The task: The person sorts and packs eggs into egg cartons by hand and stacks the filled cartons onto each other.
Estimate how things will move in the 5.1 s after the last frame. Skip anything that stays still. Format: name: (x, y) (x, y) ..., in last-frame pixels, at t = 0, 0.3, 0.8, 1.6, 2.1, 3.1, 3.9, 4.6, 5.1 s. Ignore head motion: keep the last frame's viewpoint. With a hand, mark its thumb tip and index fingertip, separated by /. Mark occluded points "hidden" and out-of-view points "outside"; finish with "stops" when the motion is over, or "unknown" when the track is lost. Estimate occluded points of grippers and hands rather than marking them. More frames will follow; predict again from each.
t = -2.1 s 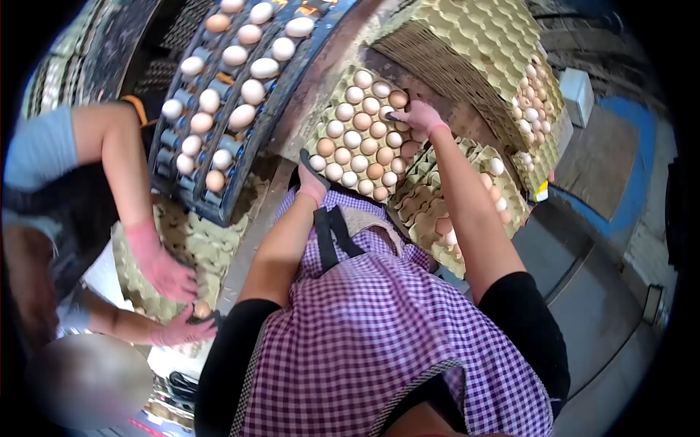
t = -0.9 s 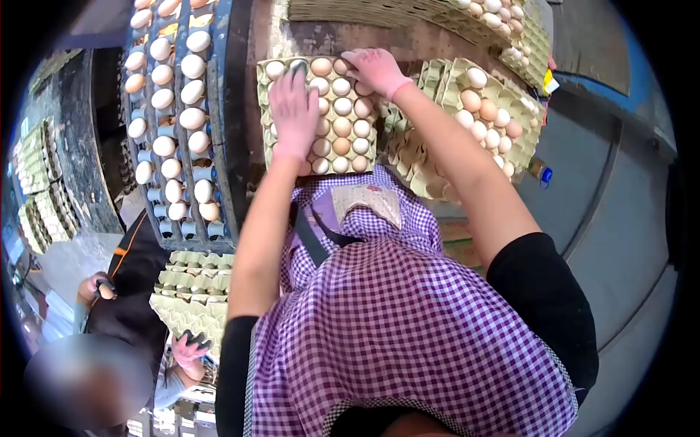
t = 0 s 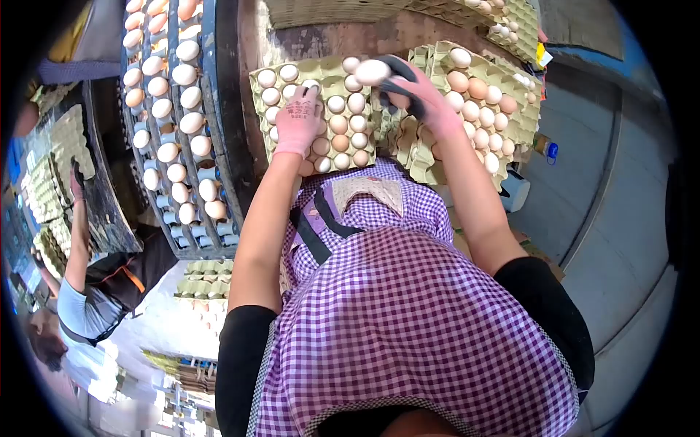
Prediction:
handful of three eggs: (381, 82) (448, 184) (552, 123) hidden hidden hidden hidden hidden hidden
white egg: (311, 87) (300, 79) (491, 74) hidden hidden hidden hidden hidden hidden
handful of brown eggs: hidden hidden hidden hidden hidden hidden (332, 130) (328, 129) (446, 204)
handful of tan eggs: hidden hidden hidden hidden hidden (377, 170) (344, 154) (346, 154) (474, 213)
left hand: (317, 109)/(314, 92) (311, 90)/(311, 87) (512, 91)/(510, 73) (540, 96)/(538, 91) (371, 148)/(356, 124) (282, 133)/(270, 123) (335, 146)/(341, 134) (327, 138)/(321, 127) (438, 217)/(447, 190)
right hand: (388, 81)/(372, 67) (450, 184)/(434, 167) (548, 124)/(560, 112) (561, 132)/(560, 119) (463, 122)/(458, 96) (365, 163)/(371, 148) (347, 162)/(342, 156) (344, 162)/(343, 158) (466, 221)/(482, 206)

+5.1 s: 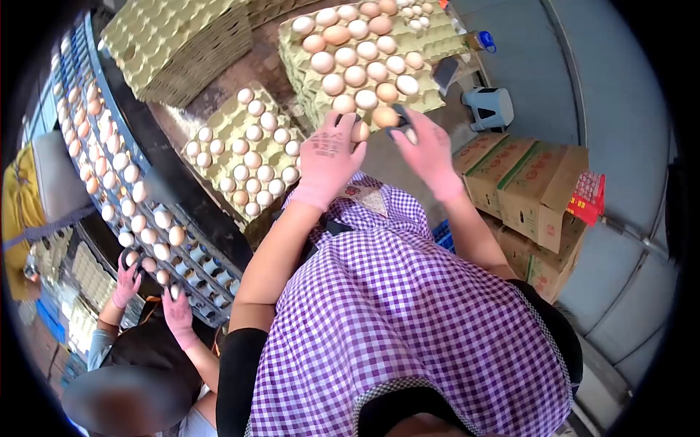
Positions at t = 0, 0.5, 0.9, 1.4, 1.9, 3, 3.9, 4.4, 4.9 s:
handful of brown eggs: (357, 130) (383, 106) hidden hidden hidden hidden hidden hidden hidden
handful of tan eggs: (394, 121) (412, 105) hidden hidden hidden hidden hidden hidden hidden
light brown egg: hidden hidden hidden (399, 84) (481, 51) hidden hidden hidden hidden
white egg: hidden hidden hidden hidden hidden (260, 166) (256, 196) (253, 199) (268, 189)
pair of pale eggs: hidden hidden hidden hidden hidden hidden (278, 153) (265, 164) (326, 162)
left hand: (359, 146)/(348, 118) (384, 94)/(377, 84) (443, 119)/(449, 98) (331, 139)/(321, 121) (326, 75)/(299, 71) (325, 85)/(295, 83) (274, 202)/(263, 190) (256, 205)/(246, 194) (251, 200)/(267, 183)
right hand: (391, 133)/(397, 110) (415, 117)/(424, 95) (449, 122)/(457, 102) (389, 96)/(403, 83) (490, 44)/(474, 34) outside (265, 144)/(264, 147) (269, 171)/(260, 159) (326, 163)/(305, 155)

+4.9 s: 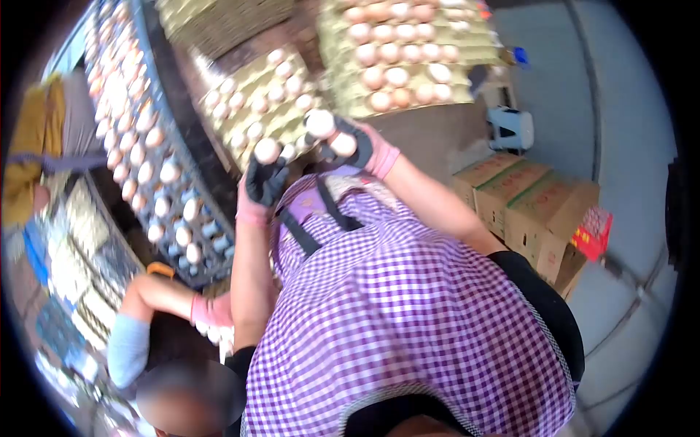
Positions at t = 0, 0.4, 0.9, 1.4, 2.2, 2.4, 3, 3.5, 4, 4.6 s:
white egg: (267, 151) (439, 65) (434, 72) hidden hidden hidden hidden hidden hidden hidden
pair of pale eggs: (331, 132) (474, 68) (467, 92) hidden hidden hidden hidden hidden hidden hidden
brown egg: (243, 156) (243, 156) (243, 156) (243, 156) (251, 153) (255, 156) (260, 118) outside hidden hidden
white egg: (282, 69) (282, 69) (282, 69) (282, 69) (282, 69) (294, 67) (303, 40) (453, 24) hidden hidden
left hand: (247, 158)/(269, 145) (429, 75)/(419, 55) (430, 83)/(428, 68) (265, 174)/(258, 172) (252, 155)/(243, 154) (249, 160)/(252, 154) (252, 124)/(254, 111) (454, 0)/outside (438, 15)/outside (314, 250)/(286, 247)
right hand: (331, 133)/(311, 121) (470, 73)/(474, 61) (463, 104)/(468, 85) (424, 76)/(424, 54) (298, 117)/(295, 98) (297, 74)/(313, 57) (321, 39)/(308, 34) (448, 36)/(449, 21) (447, 24)/outside (394, 64)/(386, 19)

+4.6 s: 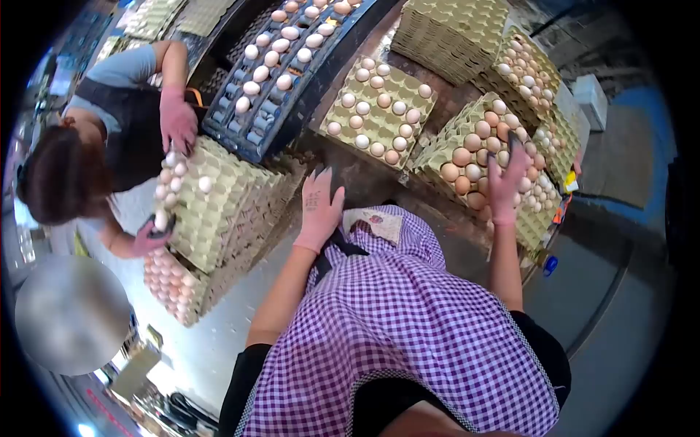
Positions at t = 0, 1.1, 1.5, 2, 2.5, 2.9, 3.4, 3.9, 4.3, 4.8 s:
pair of white eggs: (363, 72) (359, 46) (353, 34) (361, 41) (231, 88) (224, 113) hidden hidden hidden hidden
pair of white eggs: (380, 76) (381, 66) (401, 55) (377, 69) (276, 70) (258, 84) hidden hidden hidden hidden
pair of white eggs: hidden hidden hidden hidden hidden hidden hidden hidden (427, 86) (429, 114)
left hand: (340, 189)/(330, 169) (362, 75)/(358, 66) (350, 61)/(354, 54) (367, 63)/(369, 60) (261, 115)/(248, 106) (237, 111)/(234, 109) (223, 91)/(215, 85) (245, 87)/(237, 86) (359, 89)/(358, 75) (390, 91)/(395, 88)
right hand: (488, 158)/(507, 137) (385, 68)/(391, 62) (403, 54)/(394, 55) (381, 79)/(380, 68) (285, 81)/(277, 67) (263, 108)/(255, 107) (236, 82)/(228, 77) (385, 63)/(387, 58) (421, 88)/(434, 82) (439, 104)/(437, 100)

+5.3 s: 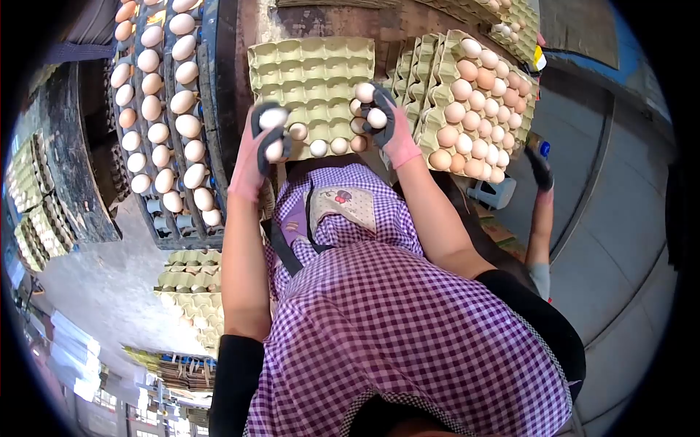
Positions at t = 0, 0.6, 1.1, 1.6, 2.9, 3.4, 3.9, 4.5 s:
pair of pale eggs: (273, 131) (275, 148) (143, 222) (151, 224) hidden hidden hidden hidden
pair of white eggs: (371, 105) (303, 132) (281, 123) (168, 215) hidden hidden hidden hidden
pair of cream eggs: hidden hidden hidden hidden (324, 140) (342, 144) (300, 184) (208, 231)
handful of white and brown eggs: hidden hidden hidden hidden (364, 110) (366, 131) (361, 136) (209, 217)
left hand: (283, 125)/(279, 108) (282, 147)/(281, 145) (141, 222)/(137, 224) (153, 219)/(144, 219) (327, 155)/(329, 138) (345, 158)/(337, 142) (304, 184)/(292, 174) (209, 229)/(202, 226)
right hand: (376, 91)/(368, 90) (305, 141)/(299, 131) (278, 144)/(273, 120) (178, 214)/(165, 212) (370, 108)/(368, 98) (373, 131)/(372, 119) (366, 149)/(355, 131) (219, 222)/(200, 203)

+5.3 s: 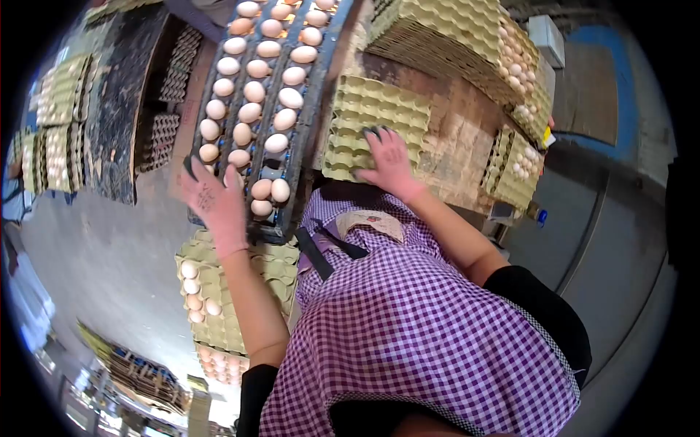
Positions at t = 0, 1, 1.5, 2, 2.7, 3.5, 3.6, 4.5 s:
green pulp egg tray: (374, 129) (445, 160) hidden hidden hidden (263, 265) (263, 265) hidden
stack of filled egg trays: (222, 366) (222, 366) (222, 366) (228, 332) (229, 323) (248, 332) (247, 333) (214, 308)
left hand: (231, 170)/(198, 162) (371, 218)/(358, 203) (327, 345)/(313, 333) (265, 343)/(256, 328) (253, 329)/(243, 315) (241, 329)/(240, 314) (235, 325)/(235, 310) (192, 301)/(193, 284)
right hand: (361, 169)/(364, 138) (445, 202)/(446, 180) (304, 251)/(287, 240) (178, 323)/(181, 311) (197, 307)/(201, 294) (195, 302)/(199, 291) (193, 293)/(198, 281) (236, 273)/(255, 261)

